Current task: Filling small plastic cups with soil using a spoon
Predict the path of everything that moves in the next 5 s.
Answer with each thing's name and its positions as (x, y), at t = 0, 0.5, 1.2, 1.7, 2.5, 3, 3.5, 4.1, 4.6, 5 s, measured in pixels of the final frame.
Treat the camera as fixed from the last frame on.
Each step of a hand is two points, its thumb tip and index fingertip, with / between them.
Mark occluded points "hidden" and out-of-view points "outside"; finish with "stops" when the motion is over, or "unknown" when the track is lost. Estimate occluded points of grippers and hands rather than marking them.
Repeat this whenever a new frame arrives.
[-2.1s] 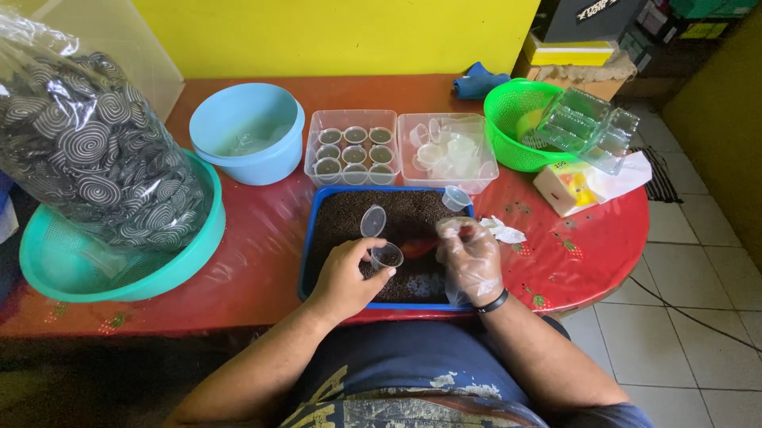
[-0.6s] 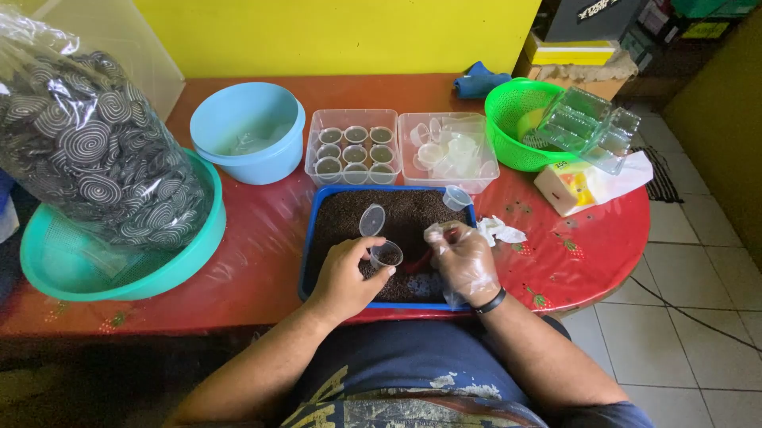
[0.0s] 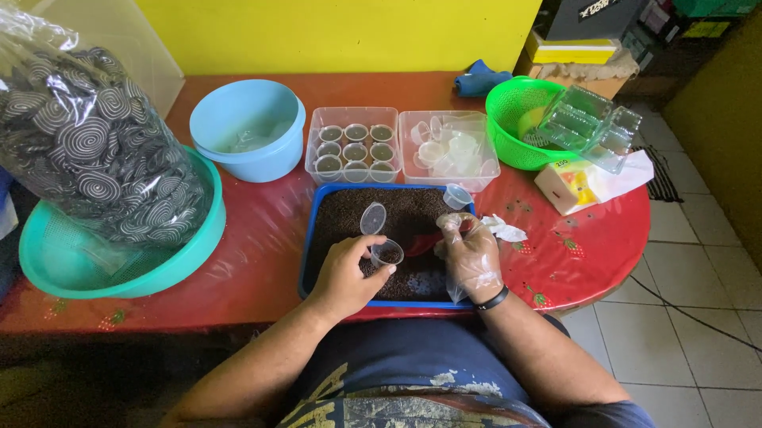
small clear plastic cup with hinged lid: (386, 253) (381, 254) (355, 231) (380, 246) (386, 252) (380, 246) (379, 246) (384, 251) (385, 254) (377, 245)
red plastic spoon: (431, 241) (417, 247) (423, 254) (417, 254) (427, 235) (422, 250) (414, 255) (429, 233) (421, 239) (420, 256)
left hand: (389, 270)/(383, 239) (391, 270)/(383, 241) (361, 244)/(355, 221) (387, 261)/(378, 234) (391, 267)/(382, 237) (386, 260)/(375, 233) (384, 260)/(374, 232) (389, 266)/(379, 240) (391, 269)/(380, 242) (382, 260)/(370, 233)
right hand: (443, 221)/(440, 226) (433, 249)/(432, 247) (436, 229)/(433, 234) (423, 237)/(422, 239) (457, 228)/(450, 237) (439, 226)/(433, 228) (421, 238)/(418, 243) (465, 220)/(456, 225) (453, 240)/(445, 240) (426, 231)/(423, 238)

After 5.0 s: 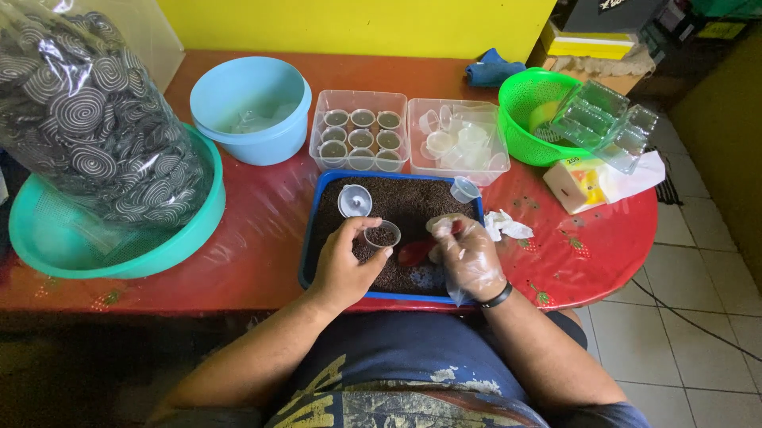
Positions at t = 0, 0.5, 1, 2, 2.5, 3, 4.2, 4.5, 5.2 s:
red plastic spoon: (425, 248) (416, 249) (435, 224) (420, 249) (427, 241) (423, 239) (413, 252) (422, 248) (428, 231)
right hand: (433, 224)/(430, 230) (419, 236)/(418, 237) (469, 214)/(461, 213) (427, 233)/(426, 239) (445, 219)/(435, 222) (452, 237)/(445, 243) (416, 245)/(413, 248) (429, 234)/(425, 236) (449, 236)/(445, 229)

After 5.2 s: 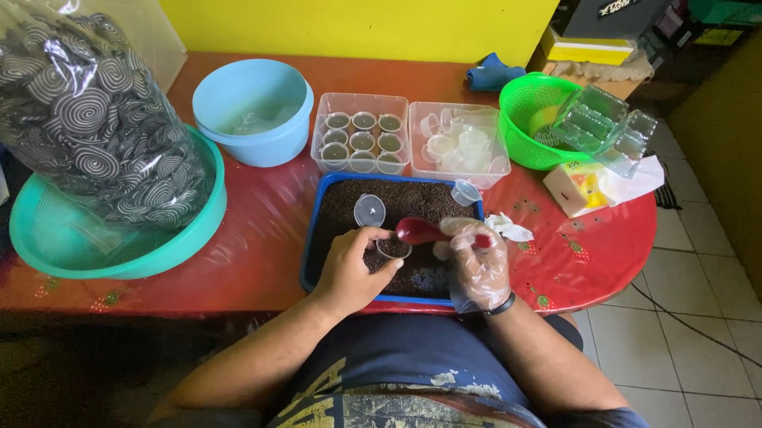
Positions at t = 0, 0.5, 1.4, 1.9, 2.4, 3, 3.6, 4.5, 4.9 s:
red plastic spoon: (430, 234) (424, 256) (437, 233) (442, 226) (416, 253) (438, 231) (439, 241) (425, 257) (446, 231)
right hand: (451, 239)/(447, 231) (427, 237)/(428, 241) (457, 219)/(451, 219) (460, 219)/(452, 227) (419, 242)/(418, 242) (460, 216)/(453, 219) (460, 217)/(449, 223) (430, 227)/(427, 235) (476, 210)/(463, 215)

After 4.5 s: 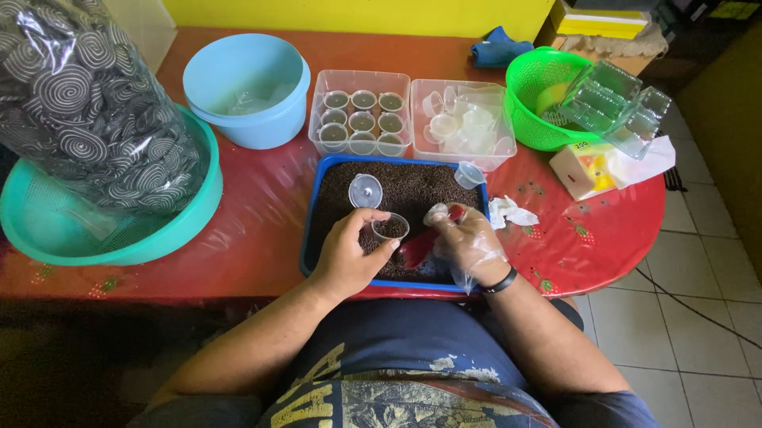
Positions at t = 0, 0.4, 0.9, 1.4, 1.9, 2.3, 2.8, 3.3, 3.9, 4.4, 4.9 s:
red plastic spoon: (426, 241) (448, 215) (450, 210) (424, 244) (425, 239) (440, 214) (439, 220) (419, 242) (440, 222) (444, 210) (423, 240)
right hand: (431, 211)/(428, 219) (480, 193)/(466, 199) (476, 204)/(466, 206) (428, 223)/(428, 226) (439, 211)/(434, 217) (476, 202)/(460, 201) (475, 198)/(462, 200) (428, 221)/(424, 226) (467, 199)/(459, 200) (485, 202)/(472, 202) (430, 218)/(425, 225)

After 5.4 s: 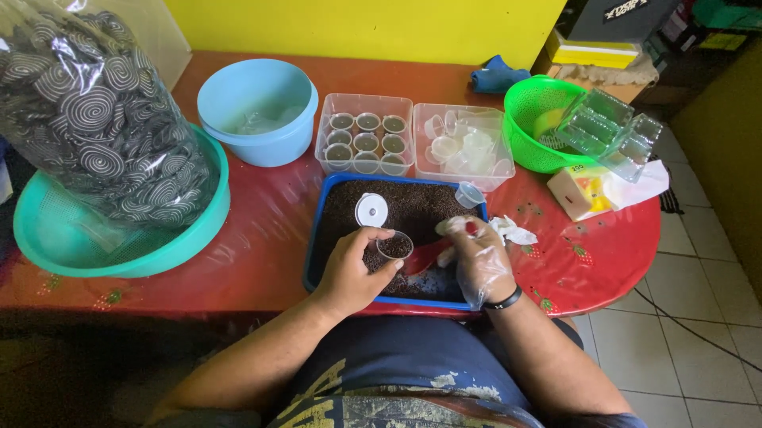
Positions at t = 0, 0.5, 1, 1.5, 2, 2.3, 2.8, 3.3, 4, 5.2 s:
red plastic spoon: (432, 251) (435, 236) (427, 258) (425, 257) (443, 231) (441, 231) (433, 250) (418, 266) (444, 230) (418, 265)
right hand: (448, 226)/(444, 225) (471, 228)/(462, 230) (438, 234)/(434, 240) (439, 233)/(433, 234) (477, 220)/(471, 224) (475, 225)/(468, 229) (456, 226)/(452, 232) (424, 244)/(423, 249) (478, 221)/(466, 223) (429, 243)/(426, 250)

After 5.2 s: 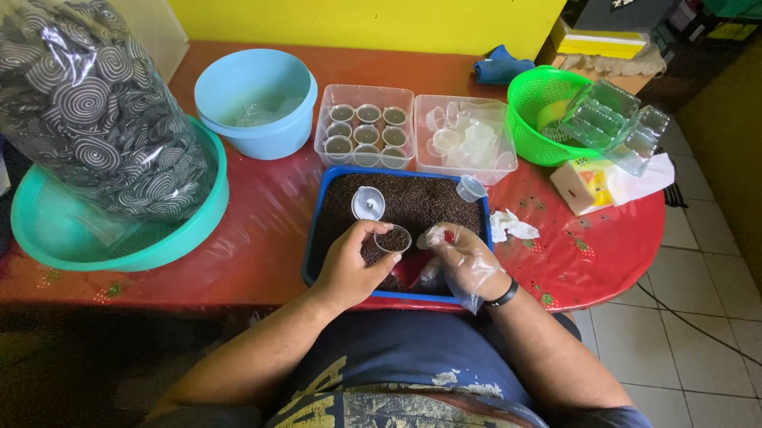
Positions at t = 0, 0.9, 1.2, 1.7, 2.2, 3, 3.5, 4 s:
red plastic spoon: (419, 259) (444, 224) (444, 247) (432, 254) (414, 267) (436, 234) (444, 253) (438, 270)
right hand: (430, 237)/(427, 244) (487, 219)/(471, 226) (469, 233)/(460, 249) (432, 243)/(431, 248) (421, 251)/(414, 255) (467, 222)/(456, 229) (458, 237)/(454, 254) (442, 255)/(442, 265)

